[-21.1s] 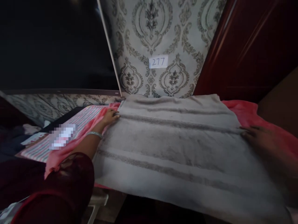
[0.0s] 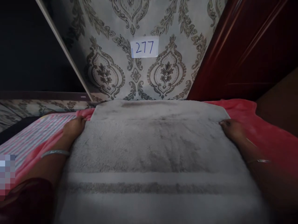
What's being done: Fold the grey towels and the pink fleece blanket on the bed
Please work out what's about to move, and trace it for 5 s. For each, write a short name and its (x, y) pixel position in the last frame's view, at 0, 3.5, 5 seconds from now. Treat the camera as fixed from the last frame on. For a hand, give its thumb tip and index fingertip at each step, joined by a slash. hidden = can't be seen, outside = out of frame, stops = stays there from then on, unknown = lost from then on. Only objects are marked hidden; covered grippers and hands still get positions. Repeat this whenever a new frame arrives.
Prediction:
grey striped towel: (156, 159) (146, 169) (168, 158)
left hand: (87, 118)/(84, 120) (89, 153)/(96, 135) (56, 160)/(61, 153)
right hand: (220, 121)/(221, 122) (228, 145)/(227, 133) unknown

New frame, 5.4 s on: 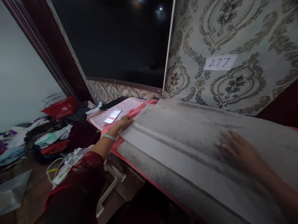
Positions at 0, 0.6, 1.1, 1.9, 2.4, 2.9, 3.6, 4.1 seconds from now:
grey striped towel: (198, 149) (206, 155) (235, 171) (236, 171) (229, 166) (232, 170) (234, 171) (233, 168)
left hand: (133, 121)/(131, 122) (139, 115)/(136, 114) (181, 142)/(185, 140) (190, 138)/(194, 137) (172, 124)/(173, 120) (173, 124)/(172, 119) (174, 128)/(176, 122) (175, 128)/(178, 123)

